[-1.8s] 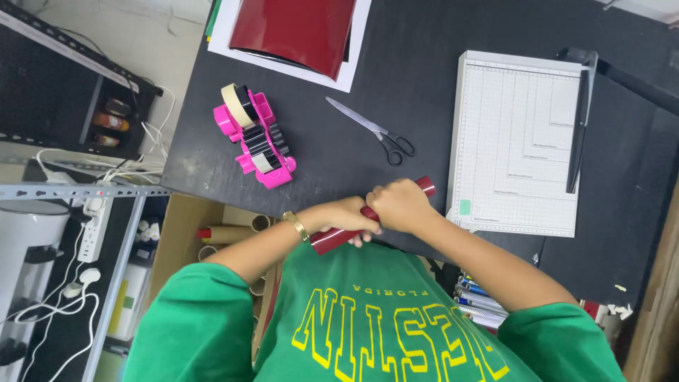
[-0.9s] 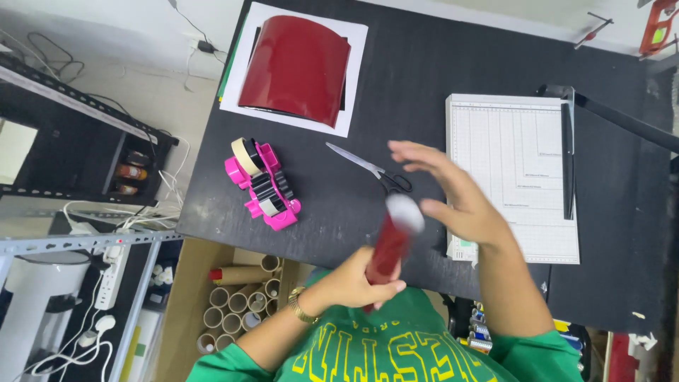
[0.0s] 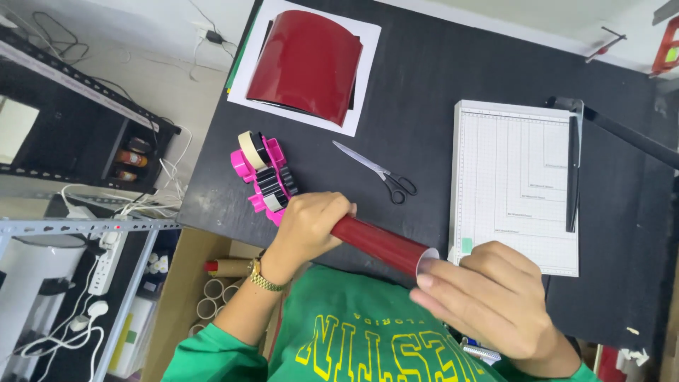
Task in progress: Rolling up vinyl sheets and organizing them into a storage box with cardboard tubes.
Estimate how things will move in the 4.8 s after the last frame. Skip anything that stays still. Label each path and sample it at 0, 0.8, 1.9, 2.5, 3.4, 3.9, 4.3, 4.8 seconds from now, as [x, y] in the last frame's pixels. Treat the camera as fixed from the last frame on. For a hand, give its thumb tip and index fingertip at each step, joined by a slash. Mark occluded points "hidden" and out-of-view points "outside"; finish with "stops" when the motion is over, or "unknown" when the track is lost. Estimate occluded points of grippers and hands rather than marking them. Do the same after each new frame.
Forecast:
dark red vinyl sheet: [366, 238] [353, 221] [306, 183] [330, 182] [296, 169] [314, 177] [307, 195] [333, 179]
left hand: [353, 205]/[343, 217] [332, 190]/[334, 209] [300, 164]/[293, 139] [306, 175]/[330, 166] [257, 156]/[288, 153] [275, 155]/[317, 167] [283, 168]/[314, 205] [327, 199]/[293, 161]
right hand: [410, 287]/[423, 275] [405, 249]/[384, 246] [374, 252]/[382, 184] [350, 252]/[363, 215] [377, 233]/[368, 218] [357, 260]/[352, 237] [378, 258]/[337, 241] [392, 251]/[376, 250]

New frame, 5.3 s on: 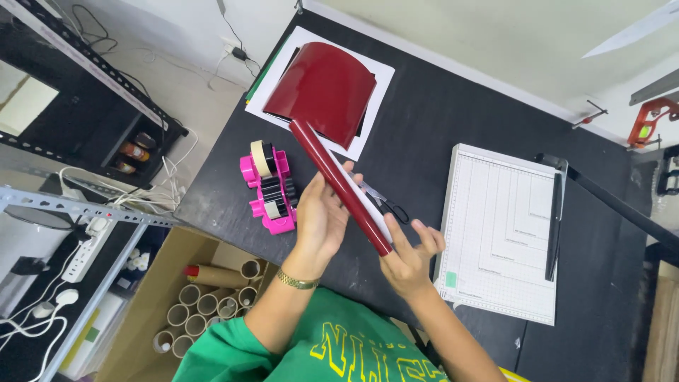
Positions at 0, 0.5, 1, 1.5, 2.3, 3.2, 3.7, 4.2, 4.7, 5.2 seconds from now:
dark red vinyl sheet: [341, 188] [322, 195] [303, 184] [354, 210] [357, 318] [372, 286] [356, 275] [338, 268] [375, 319] [469, 368]
small piece of tape: [455, 306] [455, 306] [455, 306] [455, 306] [456, 306] [378, 286] [360, 276] [337, 267] [371, 321] [486, 373]
left hand: [320, 177]/[338, 165] [295, 171]/[315, 179] [273, 158]/[304, 179] [339, 204]/[370, 225] [367, 320]/[350, 328] [372, 299]/[370, 285] [355, 286]/[355, 273] [334, 282]/[345, 261] [375, 343]/[408, 297] [470, 355]/outside
right hand: [378, 241]/[378, 239] [348, 261]/[347, 244] [371, 266]/[360, 255] [377, 253]/[372, 264] [458, 312]/[458, 308] [371, 290]/[370, 298] [356, 274]/[353, 289] [333, 266]/[333, 279] [359, 271]/[362, 282] [483, 375]/[458, 347]

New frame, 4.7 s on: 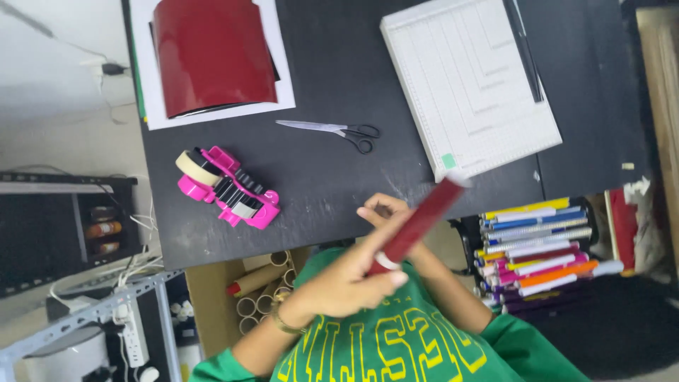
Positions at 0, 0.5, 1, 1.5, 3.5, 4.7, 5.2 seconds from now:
dark red vinyl sheet: [390, 255] [504, 231] [548, 255] [522, 240] hidden hidden hidden
dark red vinyl sheet: [214, 53] [214, 53] hidden hidden outside [383, 156] [337, 198]
small piece of tape: [386, 261] [503, 231] hidden hidden hidden hidden hidden
left hand: [403, 277]/[411, 214] [499, 219]/[492, 257] [494, 247]/[489, 260] [446, 247]/[444, 253] [152, 54]/outside [441, 240]/[403, 202] [366, 213]/[359, 188]
right hand: [359, 209]/[368, 216] [518, 231]/[485, 220] [558, 251]/[544, 251] [525, 231]/[529, 242] [381, 213]/[374, 213] unknown

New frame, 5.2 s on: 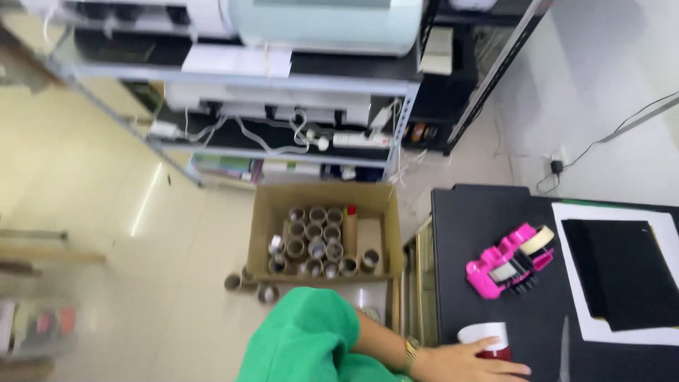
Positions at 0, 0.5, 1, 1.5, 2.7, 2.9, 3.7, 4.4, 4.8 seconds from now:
dark red vinyl sheet: [490, 350] outside outside [456, 374] outside outside outside outside outside
left hand: outside outside outside/[455, 376] [424, 376]/[455, 374] outside outside outside outside outside

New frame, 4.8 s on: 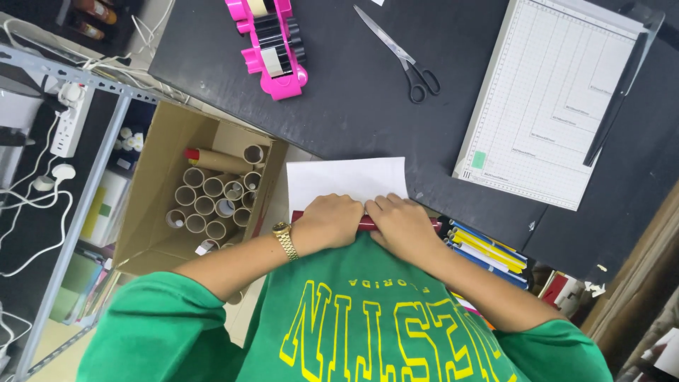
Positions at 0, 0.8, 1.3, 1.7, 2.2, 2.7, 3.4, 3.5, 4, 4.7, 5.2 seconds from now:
dark red vinyl sheet: [359, 210] [363, 211] [369, 203] [376, 189] [371, 174] [381, 165] [385, 140] [384, 134] [387, 144] [227, 126] [231, 142]
left hand: [352, 221]/[348, 226] [355, 215]/[351, 221] [362, 195]/[362, 198] [366, 198]/[365, 189] [374, 182]/[372, 176] [379, 172]/[376, 169] [355, 121]/[353, 126] [350, 115]/[347, 123] [410, 142]/[400, 166] [140, 79]/[170, 88] [154, 91]/[183, 105]
right hand: [377, 233]/[372, 212] [376, 230]/[374, 206] [373, 217]/[380, 201] [381, 202]/[386, 183] [378, 185]/[395, 166] [393, 175]/[401, 162] [421, 163]/[430, 158] [418, 164]/[431, 153] [381, 184]/[399, 186] [374, 213]/[369, 186] [372, 198]/[358, 193]

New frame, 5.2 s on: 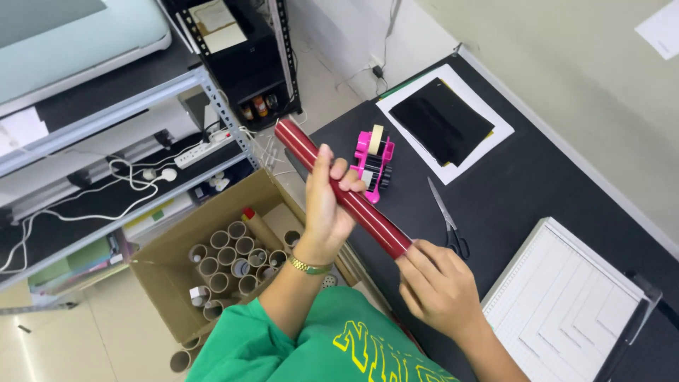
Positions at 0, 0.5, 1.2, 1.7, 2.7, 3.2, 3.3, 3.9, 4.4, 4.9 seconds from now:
dark red vinyl sheet: [344, 190] [350, 189] [365, 183] [372, 188] [376, 208] [389, 267] [384, 289] [373, 289] [373, 273] [387, 270]
small piece of tape: hidden hidden hidden hidden hidden hidden hidden [452, 334] [461, 316] [385, 272]
left hand: [325, 149]/[331, 162] [338, 152]/[349, 164] [342, 142]/[366, 163] [352, 143]/[373, 166] [368, 185]/[385, 200] [402, 201]/[418, 268] [396, 292]/[388, 317] [369, 297]/[381, 299] [367, 282]/[381, 282] [383, 279]/[384, 274]
right hand: [405, 268]/[398, 260] [390, 308]/[389, 268] [407, 289]/[390, 247] [405, 315]/[406, 265] [397, 254]/[409, 229] [434, 293]/[431, 280] [435, 311]/[421, 293] [453, 338]/[445, 336] [457, 318]/[451, 315] [389, 273]/[382, 279]

